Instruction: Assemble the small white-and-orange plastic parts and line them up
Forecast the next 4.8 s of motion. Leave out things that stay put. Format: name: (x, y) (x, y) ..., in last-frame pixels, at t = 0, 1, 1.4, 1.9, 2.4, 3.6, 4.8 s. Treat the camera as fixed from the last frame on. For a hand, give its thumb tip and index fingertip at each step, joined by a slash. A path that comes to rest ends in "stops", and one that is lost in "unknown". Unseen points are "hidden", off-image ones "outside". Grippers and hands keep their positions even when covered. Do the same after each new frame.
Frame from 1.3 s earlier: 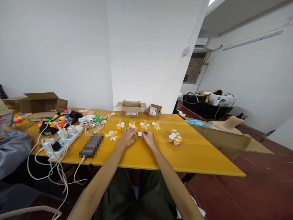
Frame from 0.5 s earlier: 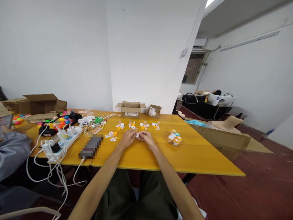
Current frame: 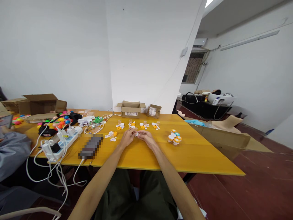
left hand: (135, 134)/(137, 134) (138, 135)/(140, 134) (137, 134)/(139, 133) (138, 140)/(140, 137) (137, 136)/(139, 133) (137, 135)/(137, 137) (133, 135)/(135, 137)
right hand: (136, 136)/(137, 133) (137, 135)/(138, 133) (137, 134)/(138, 133) (140, 130)/(141, 131) (138, 131)/(140, 132) (136, 134)/(134, 133) (135, 133)/(137, 134)

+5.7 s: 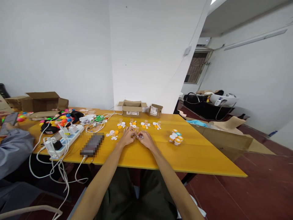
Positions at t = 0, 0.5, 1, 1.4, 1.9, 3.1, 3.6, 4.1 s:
small orange plastic cup: hidden hidden hidden (147, 133) (142, 134) (138, 132) stops
left hand: (134, 137)/(136, 137) (132, 135)/(135, 134) (132, 135)/(135, 134) (134, 137)/(136, 134) (132, 135)/(135, 133) (132, 133)/(135, 132) (134, 135)/(137, 130) (139, 136)/(139, 130)
right hand: (136, 138)/(136, 138) (136, 137)/(135, 138) (137, 137)/(135, 136) (145, 134)/(143, 134) (140, 134)/(138, 133) (146, 132)/(143, 132) (167, 138)/(165, 135) (168, 143)/(164, 136)

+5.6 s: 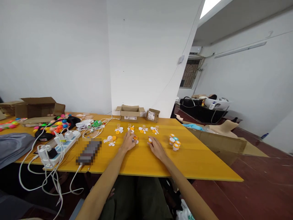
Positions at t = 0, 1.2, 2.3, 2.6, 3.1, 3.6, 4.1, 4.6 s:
small clear cup with orange base: (150, 141) (150, 141) (144, 142) stops
left hand: (135, 141)/(136, 139) (135, 139)/(136, 138) (144, 142)/(147, 140) stops
right hand: (149, 143)/(146, 138) (148, 144)/(147, 138) (143, 144)/(142, 141) (141, 143)/(142, 142) stops

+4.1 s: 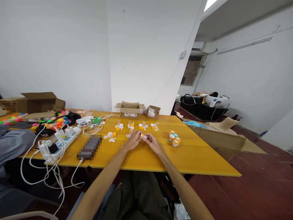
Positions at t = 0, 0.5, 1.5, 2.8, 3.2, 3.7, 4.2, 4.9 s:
small clear cup with orange base: (144, 138) (145, 138) (144, 139) (144, 139) (144, 138) (144, 139) (152, 137) (148, 133)
left hand: (143, 136)/(145, 135) (144, 137)/(145, 136) (144, 137)/(145, 137) (143, 136)/(144, 137) (142, 135)/(143, 137) (142, 135)/(143, 136) (138, 131)/(139, 131) (140, 134)/(141, 132)
right hand: (143, 138)/(142, 137) (143, 138)/(142, 138) (142, 139)/(142, 137) (142, 139)/(141, 138) (142, 139)/(141, 138) (142, 140)/(142, 138) (148, 135)/(149, 135) (144, 133)/(146, 132)

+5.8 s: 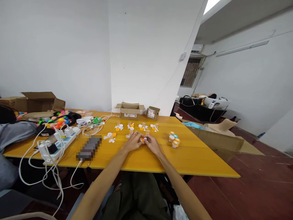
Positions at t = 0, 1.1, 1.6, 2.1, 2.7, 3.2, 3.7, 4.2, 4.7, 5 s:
right hand: (142, 139)/(142, 140) (143, 138)/(143, 139) (146, 135)/(146, 136) (144, 137)/(144, 136) (143, 137)/(142, 136) (144, 136)/(143, 140) (144, 137)/(143, 141) (144, 136)/(143, 141) (148, 133)/(146, 139) (147, 134)/(145, 139)

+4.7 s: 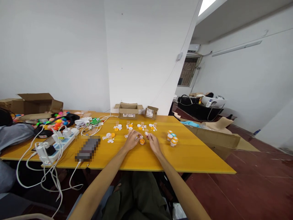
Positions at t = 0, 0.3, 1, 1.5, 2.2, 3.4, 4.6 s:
right hand: (147, 133)/(145, 138) (146, 134)/(144, 139) (146, 135)/(146, 140) (146, 136)/(145, 139) (142, 136)/(140, 136) (142, 136)/(142, 141) (147, 139)/(145, 139)

